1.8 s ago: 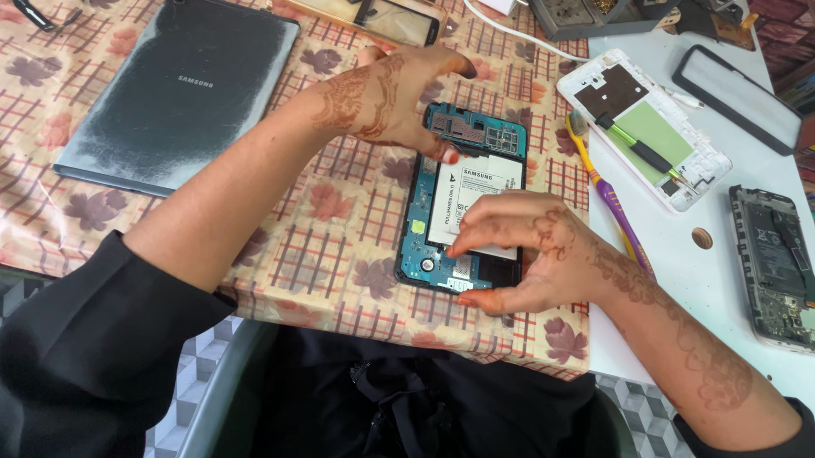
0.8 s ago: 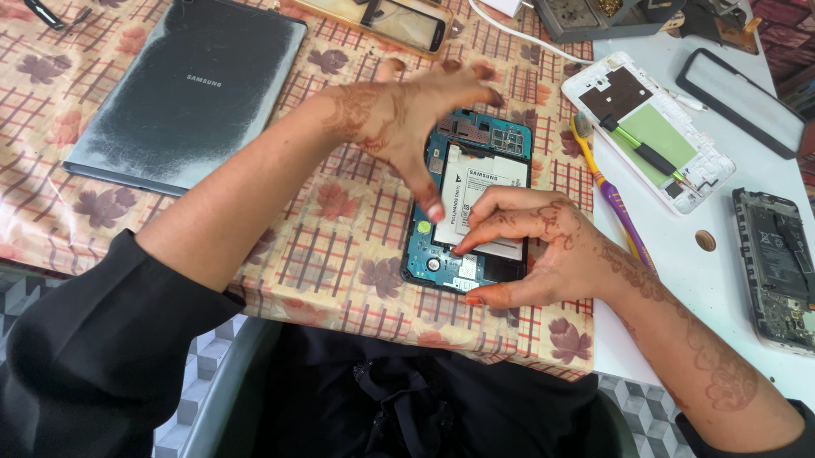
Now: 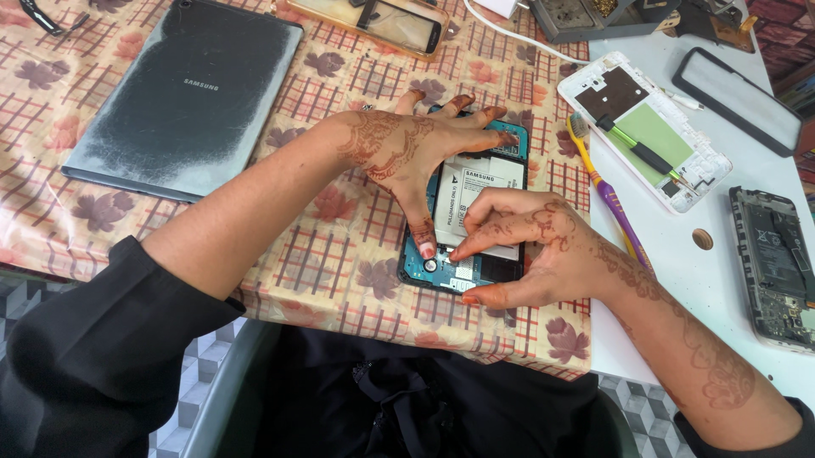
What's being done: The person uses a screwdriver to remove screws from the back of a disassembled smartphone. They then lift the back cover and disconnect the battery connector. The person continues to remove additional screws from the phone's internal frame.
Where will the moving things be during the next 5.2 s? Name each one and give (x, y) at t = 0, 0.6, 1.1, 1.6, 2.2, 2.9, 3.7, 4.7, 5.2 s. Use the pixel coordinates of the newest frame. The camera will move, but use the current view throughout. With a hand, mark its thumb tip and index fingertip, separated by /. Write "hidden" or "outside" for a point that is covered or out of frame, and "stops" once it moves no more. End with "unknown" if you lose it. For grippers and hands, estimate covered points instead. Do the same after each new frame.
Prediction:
right hand: (473, 306)/(457, 258) (478, 307)/(456, 258) (475, 307)/(454, 268) (477, 305)/(459, 251) (476, 307)/(452, 254) (469, 300)/(457, 259) (477, 304)/(470, 263) (466, 305)/(473, 254) (464, 300)/(464, 262)

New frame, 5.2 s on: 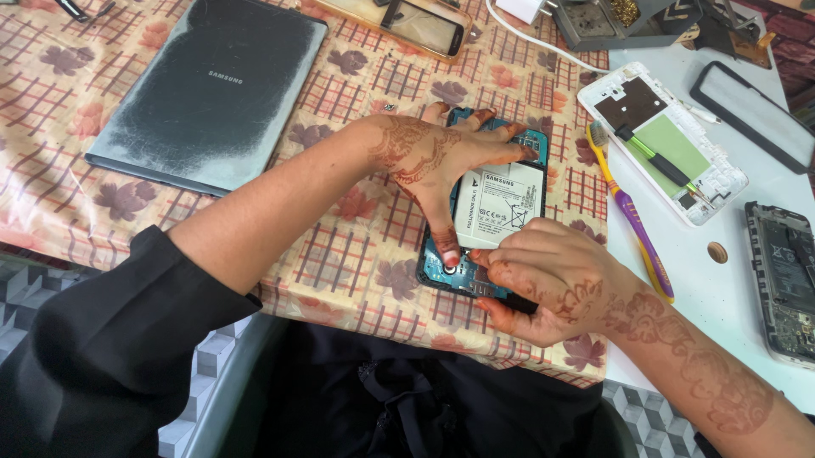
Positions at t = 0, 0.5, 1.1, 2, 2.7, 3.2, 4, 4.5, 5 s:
left hand: (431, 261)/(525, 153) (446, 264)/(519, 151) (448, 260)/(505, 152) (430, 260)/(526, 141) (432, 262)/(526, 144) (430, 266)/(521, 155) (484, 214)/(536, 117) (450, 97)/(458, 92) (442, 134)/(460, 69)
right hand: (480, 304)/(484, 266) (480, 305)/(484, 267) (481, 304)/(479, 260) (484, 311)/(476, 252) (480, 310)/(475, 263) (479, 309)/(494, 271) (550, 185)/(539, 181) (483, 208)/(477, 156) (485, 214)/(475, 167)

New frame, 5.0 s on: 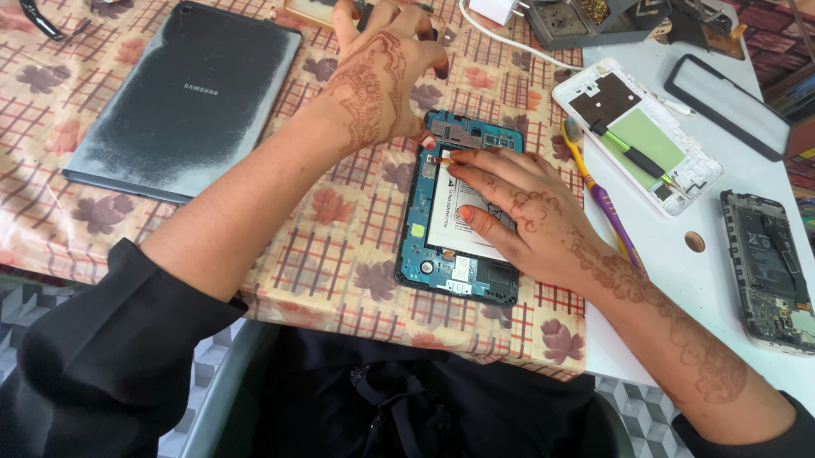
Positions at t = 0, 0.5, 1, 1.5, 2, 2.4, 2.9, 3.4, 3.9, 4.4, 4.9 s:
left hand: (421, 139)/(435, 75) (420, 142)/(435, 80) (419, 144)/(432, 87) (417, 139)/(434, 86) (422, 145)/(424, 85) (421, 144)/(424, 84) (418, 141)/(425, 84) (418, 144)/(425, 78) (415, 160)/(432, 94) (425, 163)/(432, 98) (423, 157)/(434, 97)
right hand: (462, 216)/(451, 170) (469, 173)/(448, 150) (441, 164)/(441, 153) (441, 167)/(436, 150) (437, 165)/(430, 151) (436, 163)/(435, 150) (438, 165)/(436, 147) (454, 162)/(445, 146) stops

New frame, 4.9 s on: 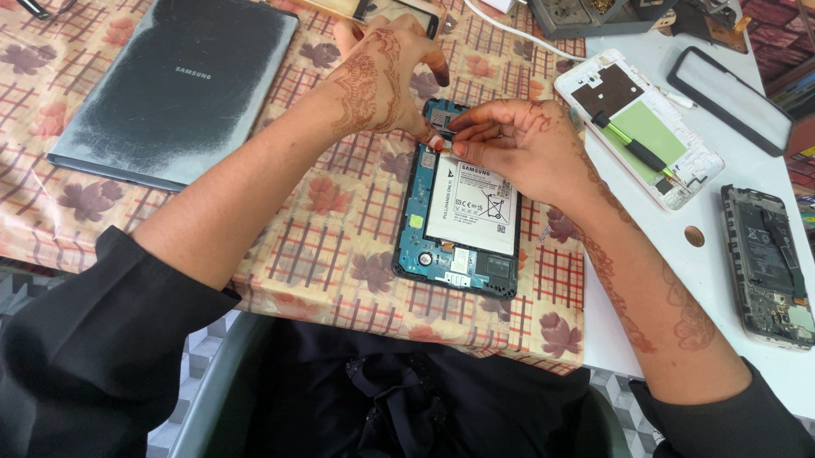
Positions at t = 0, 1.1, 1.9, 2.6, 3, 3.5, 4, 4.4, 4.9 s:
left hand: (425, 146)/(436, 84) (410, 176)/(435, 87) (409, 176)/(431, 88) (409, 173)/(431, 87) (409, 172)/(435, 87) (406, 170)/(440, 91) (407, 171)/(439, 85) (411, 173)/(439, 106) (413, 171)/(444, 133)
right hand: (457, 151)/(453, 133) (451, 157)/(444, 147) (448, 155)/(440, 147) (447, 158)/(440, 138) (444, 157)/(438, 137) (444, 149)/(437, 132) (440, 144)/(433, 137) (434, 151)/(450, 117) (437, 160)/(470, 132)

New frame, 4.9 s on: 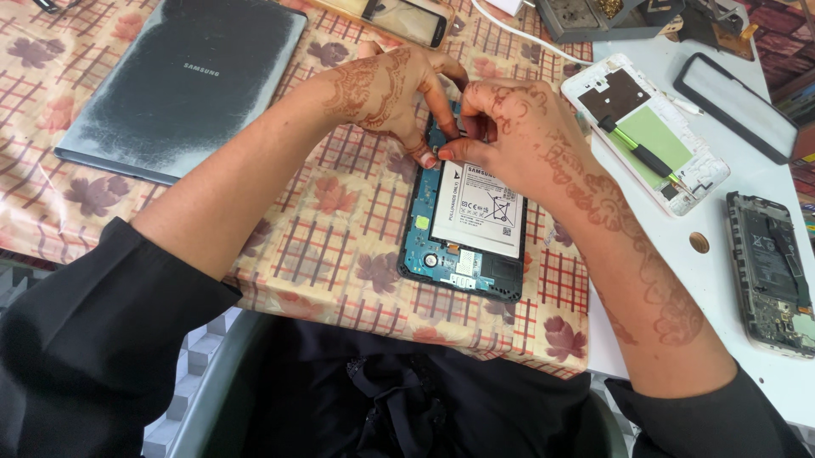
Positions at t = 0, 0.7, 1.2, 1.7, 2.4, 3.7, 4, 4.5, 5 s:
green and black screwdriver: (645, 154) (645, 154) (645, 154) (645, 154) (653, 150) (505, 97) (513, 89) (510, 92) (509, 95)
right hand: (444, 161)/(478, 133) (445, 158)/(474, 141) (514, 128)/(542, 114) (603, 134)/(627, 113) (643, 117)/(641, 95) (523, 67)/(538, 36) (542, 54)/(563, 15) (534, 56)/(551, 15) (527, 59)/(547, 17)

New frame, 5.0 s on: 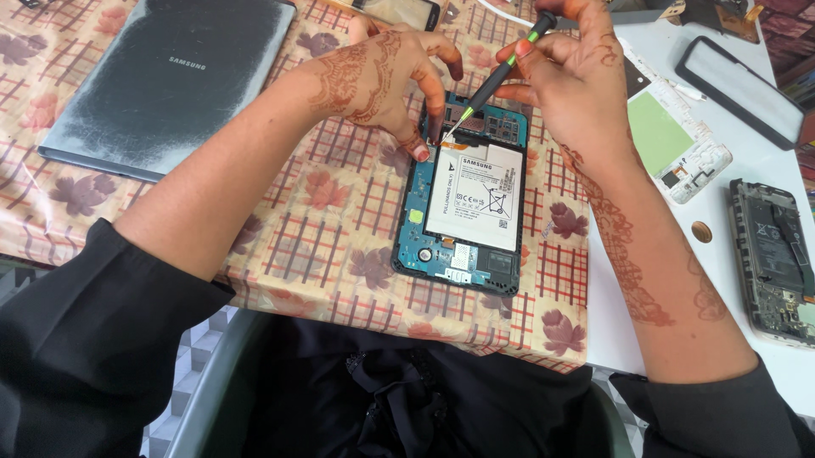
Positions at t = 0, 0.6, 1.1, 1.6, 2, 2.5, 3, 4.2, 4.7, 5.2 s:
green and black screwdriver: (497, 79) (494, 77) (495, 124) (495, 127) (487, 136) (487, 129) (490, 123) (512, 110) (514, 117) (507, 78)
left hand: (414, 166)/(431, 126) (413, 165)/(431, 129) (414, 166)/(425, 120) (415, 162)/(418, 102) (418, 161)/(415, 101) (416, 163)/(411, 101) (415, 162)/(413, 94) (415, 161)/(442, 120) stops
right hand: (522, 45)/(542, 0) (526, 45)/outside (445, 149)/(449, 83) (447, 145)/(448, 89) (448, 149)/(445, 125) (450, 146)/(448, 114) (451, 144)/(459, 94) (451, 155)/(482, 89) (455, 140)/(482, 89) (535, 38)/(534, 42)

